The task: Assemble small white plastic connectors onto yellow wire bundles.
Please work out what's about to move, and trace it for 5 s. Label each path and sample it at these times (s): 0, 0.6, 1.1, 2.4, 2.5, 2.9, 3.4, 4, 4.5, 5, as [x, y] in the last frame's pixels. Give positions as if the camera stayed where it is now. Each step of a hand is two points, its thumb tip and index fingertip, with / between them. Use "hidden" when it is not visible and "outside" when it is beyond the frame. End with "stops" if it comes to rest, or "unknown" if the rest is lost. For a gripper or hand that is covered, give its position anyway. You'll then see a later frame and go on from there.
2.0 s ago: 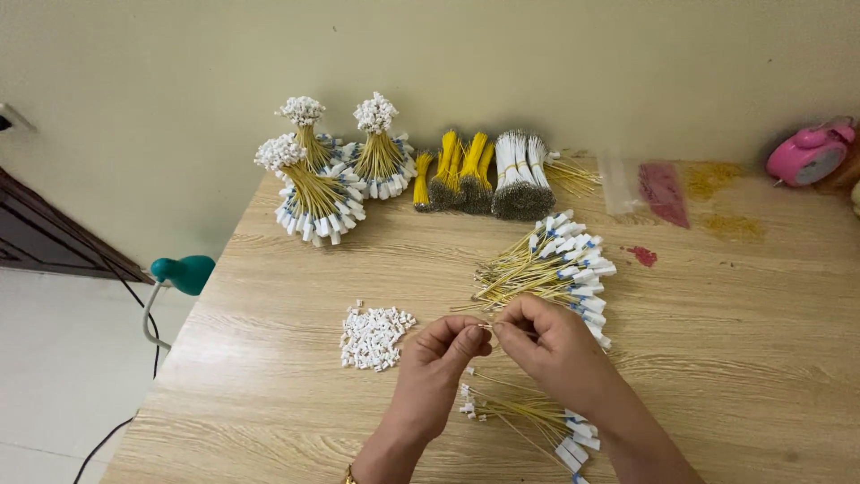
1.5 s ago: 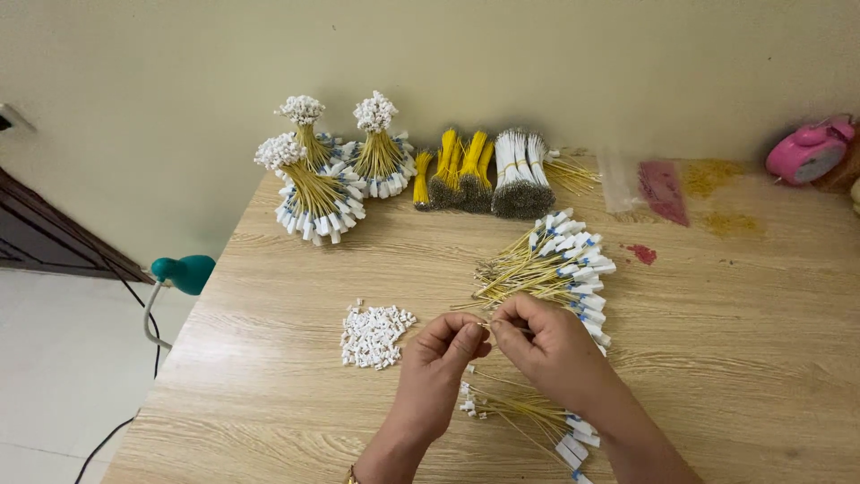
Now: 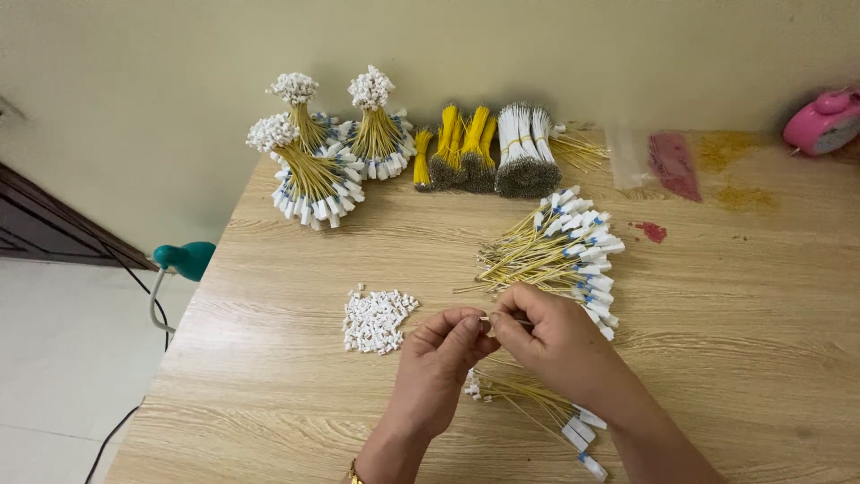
yellow wire with white and blue plugs: [494, 319] [505, 317] [505, 320] [513, 327] [513, 327] [507, 326] hidden hidden hidden hidden
yellow wire with white and blue plugs: hidden hidden hidden hidden hidden hidden hidden [580, 260] [533, 335] [523, 338]
left hand: [469, 319]/[482, 318] [468, 318]/[480, 321] [468, 322]/[476, 315] [473, 329]/[471, 311] [472, 328]/[470, 311] [470, 329]/[466, 313] [477, 352]/[480, 340] [479, 370]/[481, 349] [524, 352]/[512, 312] [474, 349]/[475, 356]
right hand: [498, 319]/[504, 325] [488, 321]/[493, 326] [497, 319]/[503, 325] [492, 331]/[503, 332] [491, 329]/[502, 330] [484, 329]/[492, 336] [512, 330]/[520, 331] [588, 269]/[589, 253] [560, 348]/[562, 338] [589, 345]/[595, 314]

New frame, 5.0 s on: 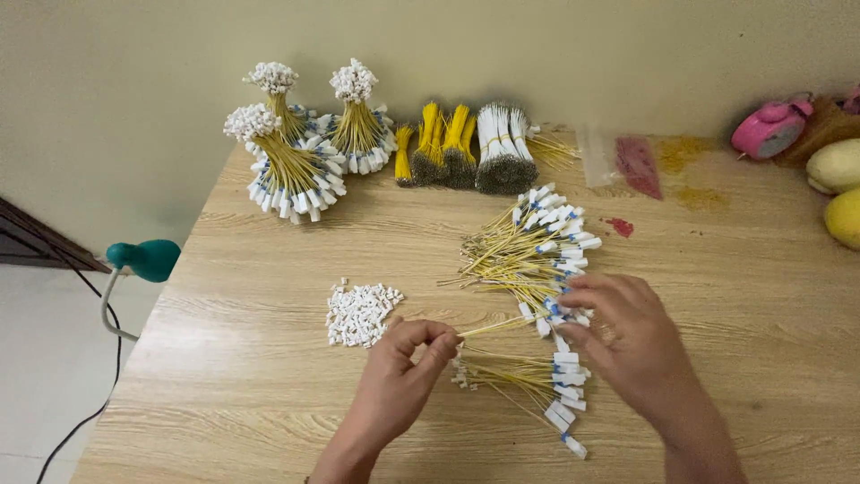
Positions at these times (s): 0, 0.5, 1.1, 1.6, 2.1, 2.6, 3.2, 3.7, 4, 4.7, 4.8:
yellow wire with white and blue plugs: [500, 325] [486, 336] [485, 345] [492, 325] [490, 292] [480, 289] [476, 301] [476, 307] [478, 312] stops
small white plastic connector: hidden hidden hidden hidden hidden [442, 286] [450, 302] [449, 303] [455, 312] stops
left hand: [453, 338]/[453, 346] [464, 345]/[465, 335] [467, 348]/[470, 351] [407, 301]/[404, 290] [397, 298]/[389, 295] [433, 293]/[440, 288] [435, 296]/[452, 294] [435, 300]/[452, 300] [441, 304]/[458, 306] [452, 309]/[464, 313] [450, 309]/[463, 314]
right hand: [561, 330]/[566, 300] [486, 339]/[485, 338] [485, 352]/[484, 351] [479, 329]/[488, 334] [481, 295]/[481, 298] [484, 297]/[484, 303] [481, 304]/[485, 310] [478, 308]/[481, 312] [475, 313]/[481, 319] [470, 316]/[478, 317] [466, 315]/[473, 321]

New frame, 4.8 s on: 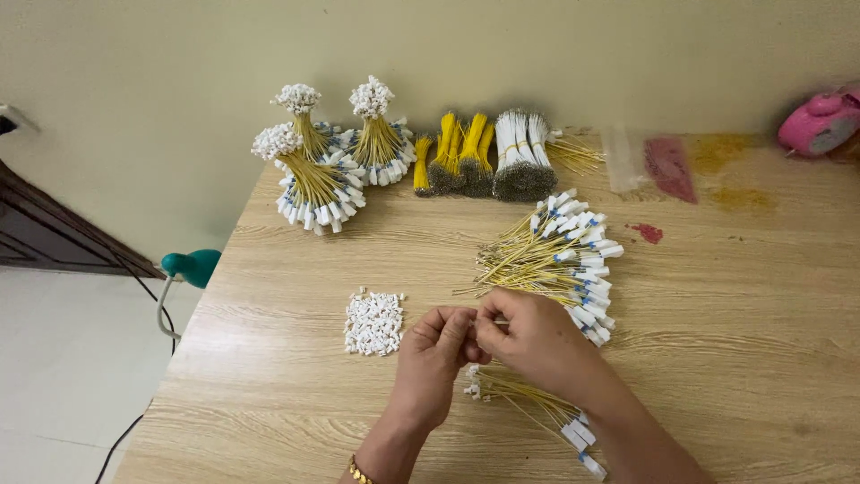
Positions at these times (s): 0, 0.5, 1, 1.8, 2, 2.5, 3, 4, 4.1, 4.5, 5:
yellow wire with white and blue plugs: hidden hidden hidden [551, 253] [540, 271] [519, 333] [483, 334] [481, 315] [476, 316] [483, 311] [482, 311]
left hand: [463, 316]/[476, 321] [448, 313]/[462, 317] [462, 320]/[477, 323] [476, 342]/[474, 327] [481, 334]/[478, 313] [489, 341]/[485, 335] [475, 342]/[479, 348] [459, 320]/[466, 319] [456, 318]/[463, 321] [443, 329]/[445, 315] [450, 323]/[469, 322]
right hand: [476, 324]/[485, 330] [465, 321]/[464, 329] [481, 324]/[478, 333] [578, 261]/[563, 249] [564, 276]/[563, 264] [559, 328]/[548, 316] [486, 339]/[489, 333] [485, 318]/[487, 325] [479, 322]/[479, 322] [486, 313]/[491, 321] [485, 313]/[490, 321]

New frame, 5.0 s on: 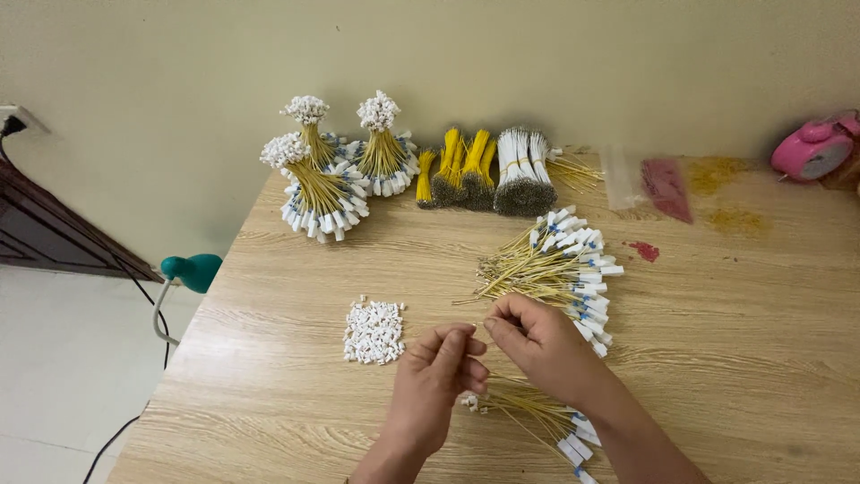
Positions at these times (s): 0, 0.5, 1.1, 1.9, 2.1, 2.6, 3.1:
left hand: [454, 334]/[472, 334] [459, 329]/[472, 336] [448, 331]/[457, 317] [455, 334]/[461, 324] [458, 335]/[464, 326] [460, 338]/[465, 327] [465, 343]/[471, 335]

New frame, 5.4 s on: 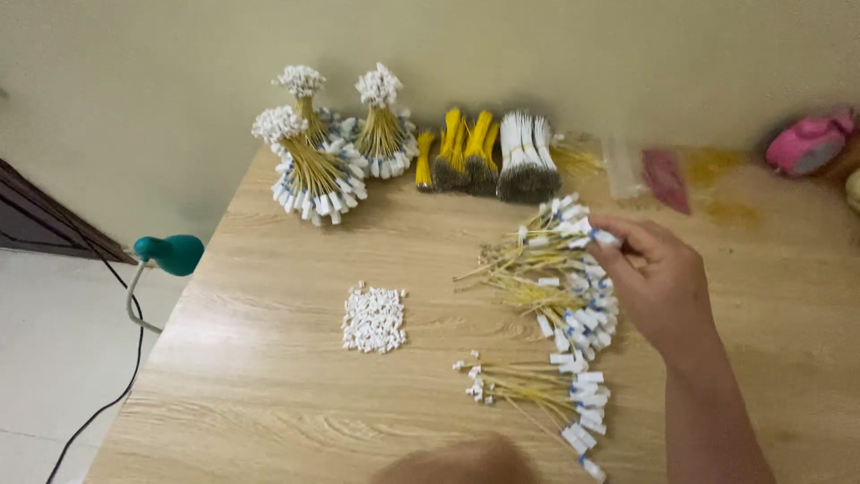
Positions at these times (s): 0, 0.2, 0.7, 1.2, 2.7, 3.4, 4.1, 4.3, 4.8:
yellow wire with white and blue plugs: [564, 235] [554, 227] [551, 253] [536, 321] [507, 313] [519, 310] stops
left hand: [374, 483]/[367, 469] [428, 448]/[413, 424] [562, 365]/[541, 316] [515, 328]/[519, 327] [476, 313]/[478, 323] [410, 293]/[401, 292] [473, 315]/[471, 308] [468, 313]/[472, 304] [474, 319]/[480, 308]
right hand: [592, 246]/[592, 222] [591, 250]/[595, 218] [600, 272]/[600, 242] [557, 334]/[537, 301] [498, 321]/[497, 319] [508, 311]/[507, 316] [505, 317]/[506, 322] stops

